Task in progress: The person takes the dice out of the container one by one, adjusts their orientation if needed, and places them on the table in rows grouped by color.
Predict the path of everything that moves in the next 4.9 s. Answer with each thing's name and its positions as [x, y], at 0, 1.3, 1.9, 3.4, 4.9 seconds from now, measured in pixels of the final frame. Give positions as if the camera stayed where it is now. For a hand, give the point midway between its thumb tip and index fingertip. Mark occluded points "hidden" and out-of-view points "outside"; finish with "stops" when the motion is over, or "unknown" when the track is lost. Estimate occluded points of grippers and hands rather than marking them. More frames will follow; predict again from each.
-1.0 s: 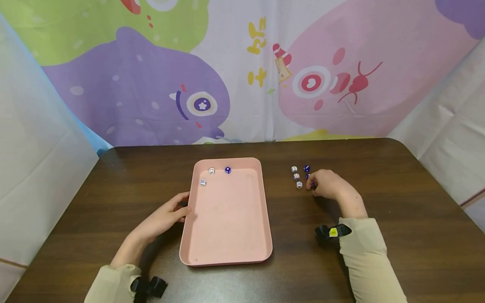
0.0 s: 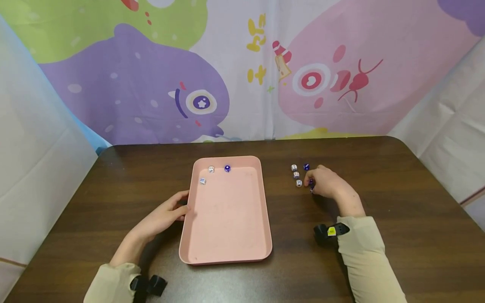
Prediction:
right hand: [305, 187] [304, 184] [285, 170] [232, 169] [227, 176]

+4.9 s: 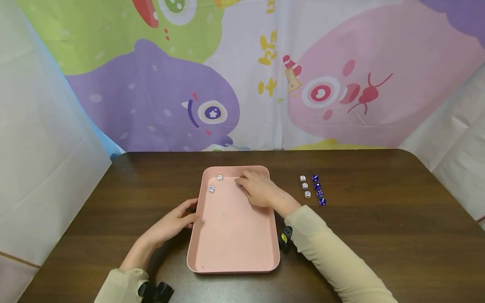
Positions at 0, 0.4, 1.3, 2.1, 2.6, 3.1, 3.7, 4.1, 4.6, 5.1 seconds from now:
blue die: hidden hidden [253, 190] [266, 189] [278, 189] [288, 190] [298, 192] [305, 193] [312, 195] hidden
right hand: [236, 183] [243, 189] [248, 189] [260, 188] [270, 188] [280, 189] [292, 190] [298, 192] [304, 194] [313, 199]

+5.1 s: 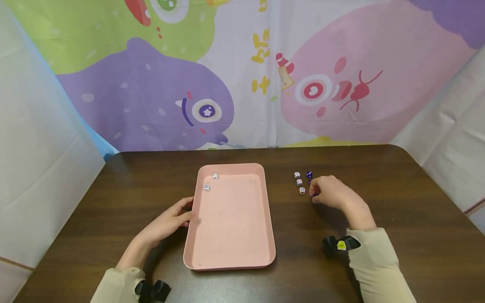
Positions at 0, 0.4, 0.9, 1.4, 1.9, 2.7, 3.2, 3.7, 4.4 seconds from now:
right hand: [307, 196] [312, 197] [314, 201] [314, 201] [314, 197] [289, 190] [273, 181] [257, 177] [234, 177]

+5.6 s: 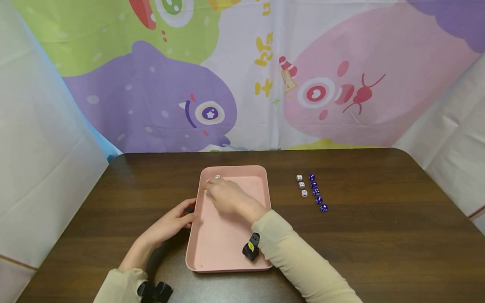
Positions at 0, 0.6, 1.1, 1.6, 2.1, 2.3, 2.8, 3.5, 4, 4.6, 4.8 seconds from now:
white die: hidden hidden hidden hidden hidden hidden [228, 203] [241, 194] [259, 191] [279, 190] [288, 191]
right hand: [207, 189] [206, 191] [207, 193] [216, 199] [220, 199] [223, 200] [227, 198] [238, 191] [253, 188] [273, 188] [282, 189]

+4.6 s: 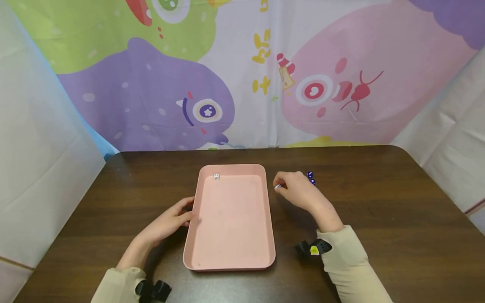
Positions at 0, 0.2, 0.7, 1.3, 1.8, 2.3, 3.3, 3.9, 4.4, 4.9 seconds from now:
white die: [277, 188] [286, 189] [301, 190] [304, 196] [305, 197] [305, 198] hidden hidden hidden [304, 197]
right hand: [271, 186] [280, 187] [294, 188] [300, 193] [299, 194] [301, 194] [295, 189] [273, 176] [256, 167] [240, 165]

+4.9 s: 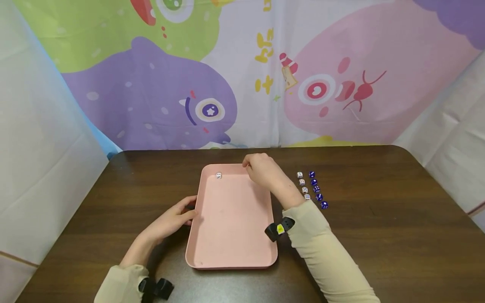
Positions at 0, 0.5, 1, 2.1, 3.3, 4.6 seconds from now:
white die: [219, 175] [219, 175] hidden hidden hidden [230, 190]
right hand: [243, 164] [227, 171] [217, 176] [216, 182] [221, 188] [229, 188]

